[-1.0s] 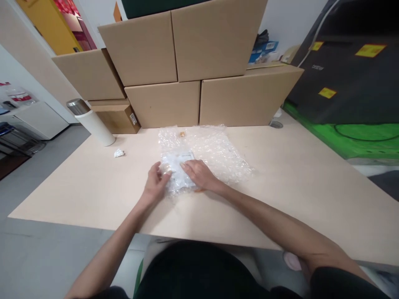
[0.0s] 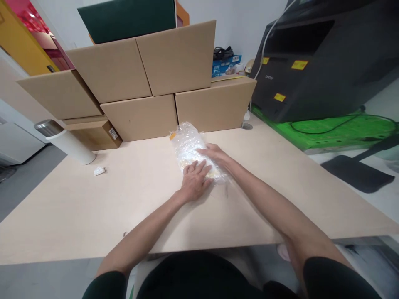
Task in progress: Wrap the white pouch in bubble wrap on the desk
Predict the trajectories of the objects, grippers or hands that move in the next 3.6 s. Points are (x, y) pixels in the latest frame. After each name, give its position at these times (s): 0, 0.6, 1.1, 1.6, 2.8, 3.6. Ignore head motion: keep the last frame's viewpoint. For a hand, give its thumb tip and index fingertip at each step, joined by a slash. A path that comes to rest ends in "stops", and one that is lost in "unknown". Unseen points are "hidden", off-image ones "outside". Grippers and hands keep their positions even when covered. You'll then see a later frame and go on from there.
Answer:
white pouch with yellow print: (196, 164) (206, 207) (173, 191) (188, 189) (184, 173) (186, 172)
clear bubble wrap sheet: (195, 155) (196, 202) (176, 188) (188, 189) (189, 176) (188, 175)
left hand: (211, 179)/(211, 167) (171, 187)/(182, 169) unknown

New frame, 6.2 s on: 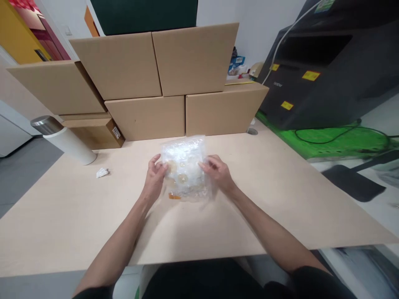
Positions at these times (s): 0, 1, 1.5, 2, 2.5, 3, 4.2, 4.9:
white pouch with yellow print: (185, 170) (199, 180) (185, 183) (185, 183) (192, 187) (189, 189) (149, 189) (186, 178)
clear bubble wrap sheet: (186, 170) (202, 173) (198, 171) (202, 173) (200, 176) (207, 179) (201, 177) (203, 168)
right hand: (200, 164)/(200, 165) (198, 180)/(195, 173) (215, 164)/(215, 160) (223, 163)/(223, 157) (230, 169)/(233, 165) (234, 172)/(234, 160) (155, 201)/(156, 196) (197, 179)/(194, 180)

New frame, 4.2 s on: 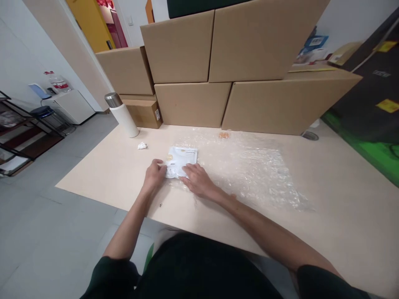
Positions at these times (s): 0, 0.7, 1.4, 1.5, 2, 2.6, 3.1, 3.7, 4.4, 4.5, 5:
white pouch with yellow print: (182, 162) (218, 161) (238, 164) (249, 167) (256, 159) (276, 193) (238, 168) (232, 164) (235, 162) (234, 162) (232, 159)
clear bubble wrap sheet: (231, 168) (235, 158) (242, 159) (250, 158) (251, 153) (251, 186) (232, 172) (226, 170) (230, 170) (229, 170) (226, 171)
left hand: (167, 165)/(164, 166) (219, 170)/(220, 167) (208, 154)/(199, 142) (227, 158)/(221, 144) (266, 177)/(267, 164) (240, 155)/(241, 144) (202, 144)/(224, 154) (220, 157)/(204, 145) (225, 164)/(205, 142) (223, 166)/(209, 144) (216, 183)/(213, 149)
right hand: (181, 177)/(182, 174) (227, 167)/(222, 169) (226, 159)/(220, 165) (235, 157)/(227, 161) (272, 157)/(273, 153) (258, 170)/(250, 165) (239, 150)/(237, 153) (237, 155)/(244, 159) (239, 153)/(242, 157) (240, 153)/(243, 151) (231, 177)/(234, 149)

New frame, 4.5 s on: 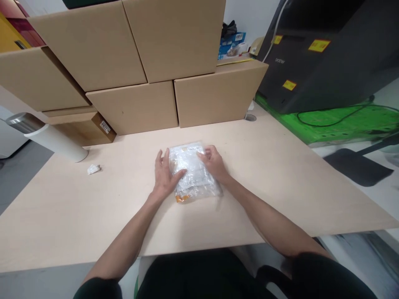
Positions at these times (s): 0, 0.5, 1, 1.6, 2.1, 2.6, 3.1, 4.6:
white pouch with yellow print: (190, 167) (188, 167) (187, 167) (185, 167) (186, 167) (187, 168) (194, 185) (171, 185)
left hand: (186, 170)/(169, 151) (184, 189)/(175, 154) unknown
right hand: (198, 153)/(201, 149) (195, 179)/(193, 149) (199, 184)/(195, 149) (197, 182)/(196, 149) (197, 181)/(198, 145) (207, 156)/(204, 141) (213, 147)/(196, 148) (223, 150)/(228, 133)

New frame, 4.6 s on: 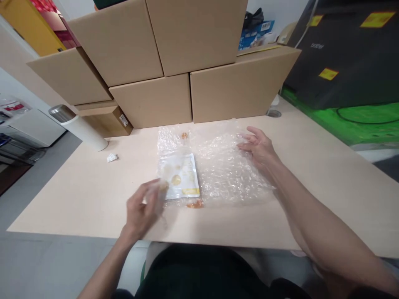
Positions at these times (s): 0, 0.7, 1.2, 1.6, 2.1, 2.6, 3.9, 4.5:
white pouch with yellow print: (181, 176) (183, 177) (146, 184) (144, 184) (138, 183) (169, 169) (210, 154) (214, 159)
clear bubble wrap sheet: (212, 164) (205, 170) (206, 169) (188, 172) (191, 174) (196, 167) (214, 152) (215, 153)
left hand: (155, 191)/(157, 184) (166, 184)/(165, 193) (127, 192)/(129, 201) (126, 193)/(129, 200) (126, 189)/(123, 184) (174, 181)/(177, 170) (225, 177)/(227, 159) (222, 179)/(224, 160)
right hand: (239, 145)/(246, 128) (237, 152)/(243, 139) (232, 151)/(243, 141) (201, 156)/(196, 146) (139, 202)/(143, 190) (179, 170)/(173, 177) (236, 156)/(234, 152) (210, 152)/(215, 152)

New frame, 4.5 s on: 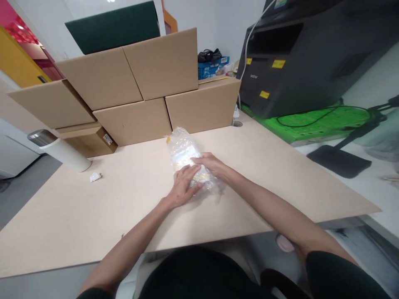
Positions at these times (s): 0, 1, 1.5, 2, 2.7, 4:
white pouch with yellow print: (192, 166) (163, 216) (179, 172) (177, 171) stops
clear bubble wrap sheet: (192, 161) (168, 220) (178, 175) (179, 174) (177, 177) (177, 178)
right hand: (188, 160)/(193, 160) (180, 184)/(180, 184) (184, 157)/(185, 157) (185, 155)/(189, 161) (183, 159)/(188, 155) (190, 188)/(182, 156)

